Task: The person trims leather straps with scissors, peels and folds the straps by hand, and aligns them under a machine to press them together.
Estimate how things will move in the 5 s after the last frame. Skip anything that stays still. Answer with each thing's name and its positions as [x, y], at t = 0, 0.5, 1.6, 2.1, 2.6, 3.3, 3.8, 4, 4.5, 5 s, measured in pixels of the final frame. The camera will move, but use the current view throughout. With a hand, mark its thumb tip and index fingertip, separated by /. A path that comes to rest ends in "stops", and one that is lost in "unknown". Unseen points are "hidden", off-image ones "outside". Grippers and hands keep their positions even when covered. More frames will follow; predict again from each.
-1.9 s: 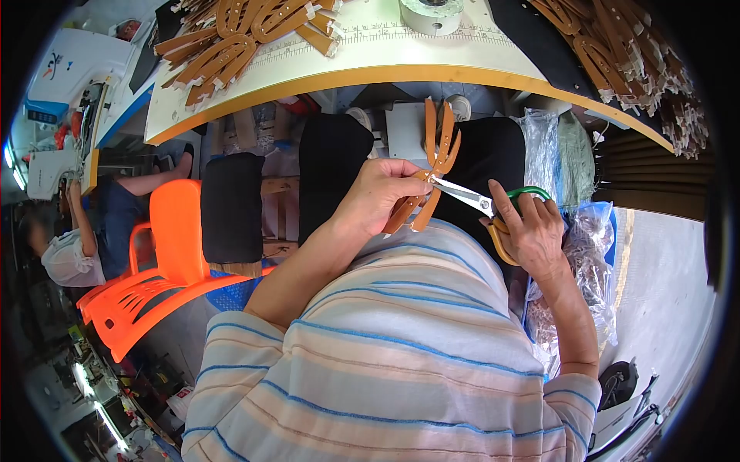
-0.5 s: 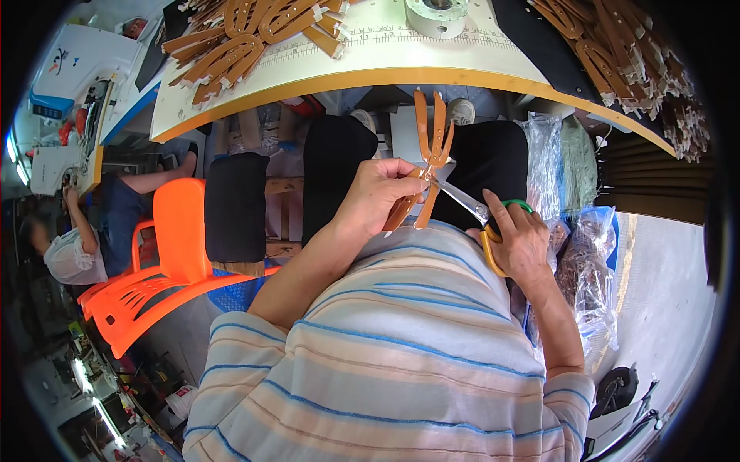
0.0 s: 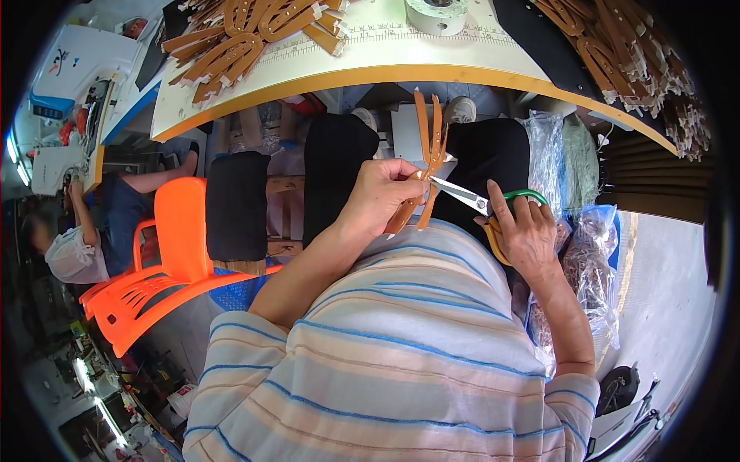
scissors with yellow and green handles: [487, 209] [475, 226] [528, 196] [581, 110] [542, 53] [448, 72] [389, 25] [378, 11] outside outside
brown leather multi-strap piece: [428, 173] [424, 172] [439, 166] [424, 187] [383, 158] outside outside outside [212, 5] [334, 57]
left hand: [426, 187]/[426, 183] [426, 180]/[425, 177] [429, 185]/[432, 184] [407, 191]/[413, 180] [364, 165]/[367, 155] [307, 7]/[318, 1] outside outside [202, 11]/[209, 6] [236, 89]/[230, 76]
right hand: [481, 222]/[493, 180] [461, 238]/[473, 203] [527, 213]/[543, 175] [600, 127]/[611, 87] [554, 61]/[564, 27] [427, 102]/[437, 47] [350, 33]/outside [337, 18]/[363, 1] outside [333, 19]/[331, 31]

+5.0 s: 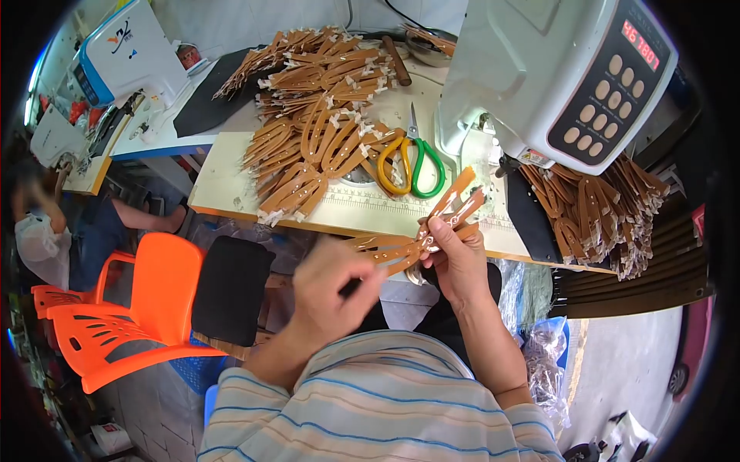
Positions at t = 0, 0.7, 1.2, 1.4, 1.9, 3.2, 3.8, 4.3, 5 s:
brown leather multi-strap piece: [422, 245] [276, 205] [277, 210] [277, 209] [278, 212] [282, 213] [285, 206] [303, 211] [303, 212]
left hand: [376, 262]/[374, 250] [249, 216]/[257, 205] [258, 219]/[266, 208] [261, 220]/[268, 208] [266, 223]/[271, 209] [270, 222]/[273, 210] [287, 230]/[280, 209] [297, 245]/[303, 218] [303, 243]/[307, 227]
right hand: [431, 219]/[421, 221] [399, 116]/[400, 111] [394, 115]/[400, 115] [397, 114]/[404, 112] [401, 113]/[404, 115] [392, 106]/[393, 102] [393, 108]/[394, 107] [395, 104]/[396, 105] [406, 102]/[404, 101]

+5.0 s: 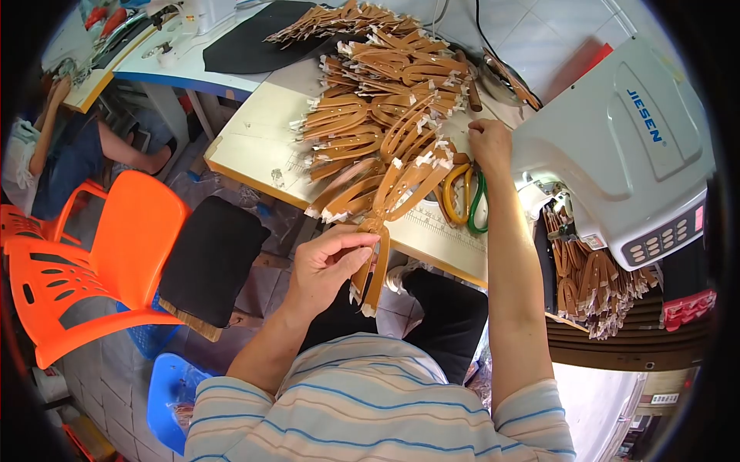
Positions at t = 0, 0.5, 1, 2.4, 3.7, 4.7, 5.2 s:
brown leather multi-strap piece: [376, 219] [375, 220] [403, 245] [445, 278] [473, 319] [453, 292] [450, 293]
left hand: [366, 254]/[375, 237] [369, 241]/[366, 215] [395, 264]/[395, 239] [430, 295]/[434, 272] [472, 319]/[477, 317] [451, 283]/[457, 280] unknown
right hand: [477, 130]/[473, 127] [466, 133]/[467, 132] [414, 261]/[418, 254] [443, 278]/[448, 274] [555, 268]/[559, 262] [560, 262]/[560, 257] [564, 199]/[562, 195]

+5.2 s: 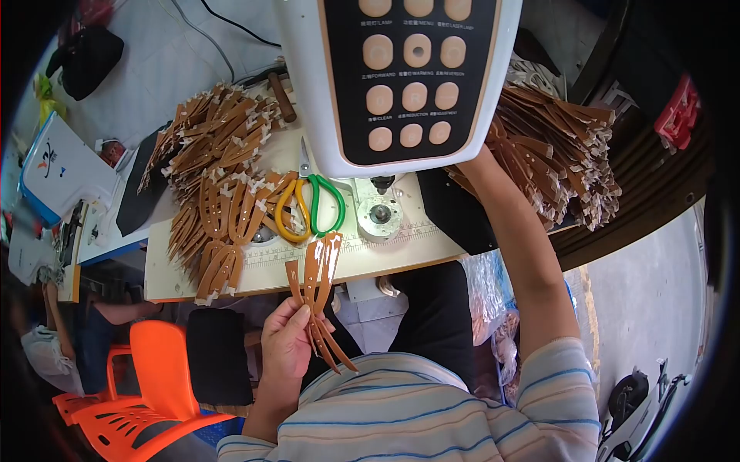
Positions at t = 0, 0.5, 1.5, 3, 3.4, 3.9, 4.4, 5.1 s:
brown leather multi-strap piece: [310, 312] [309, 314] [436, 246] [455, 214] stops
right hand: [428, 121]/[423, 118] [425, 127]/[422, 120] [466, 208]/[469, 200] [464, 210]/[464, 202] [458, 203]/[462, 199] [469, 202]/[471, 196] [462, 210]/[464, 202] [463, 208]/[464, 202]

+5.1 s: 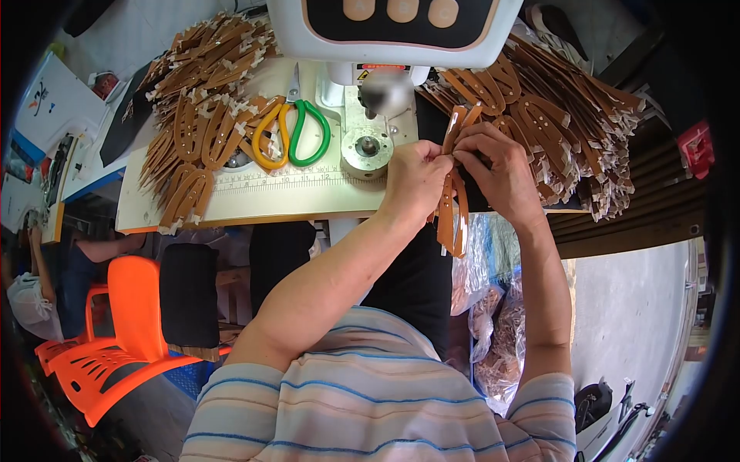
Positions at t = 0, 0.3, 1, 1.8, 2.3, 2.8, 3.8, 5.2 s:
right hand: [464, 156]/[466, 149] [461, 157]/[463, 150] [462, 163]/[462, 152] [461, 169]/[459, 157] [459, 165]/[458, 155] [459, 162]/[458, 154] [459, 160]/[462, 154] [447, 151]/[457, 147]

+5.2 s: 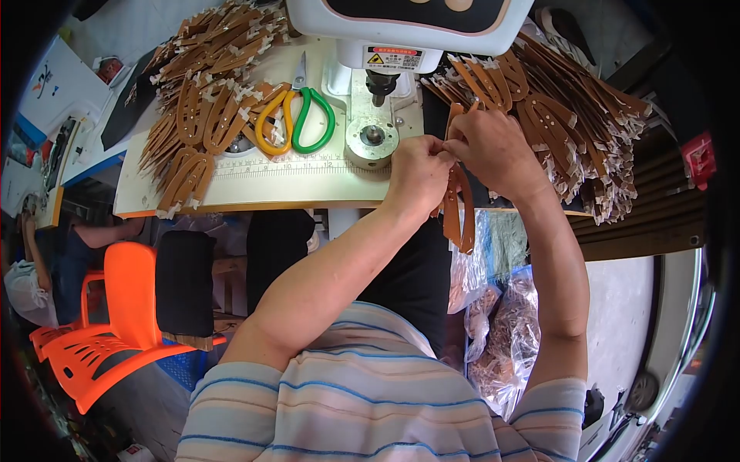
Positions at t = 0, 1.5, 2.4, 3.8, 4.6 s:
right hand: [453, 143]/[463, 141] [473, 158]/[475, 154] [467, 158]/[468, 152] [462, 148]/[467, 150] [460, 149]/[461, 150]

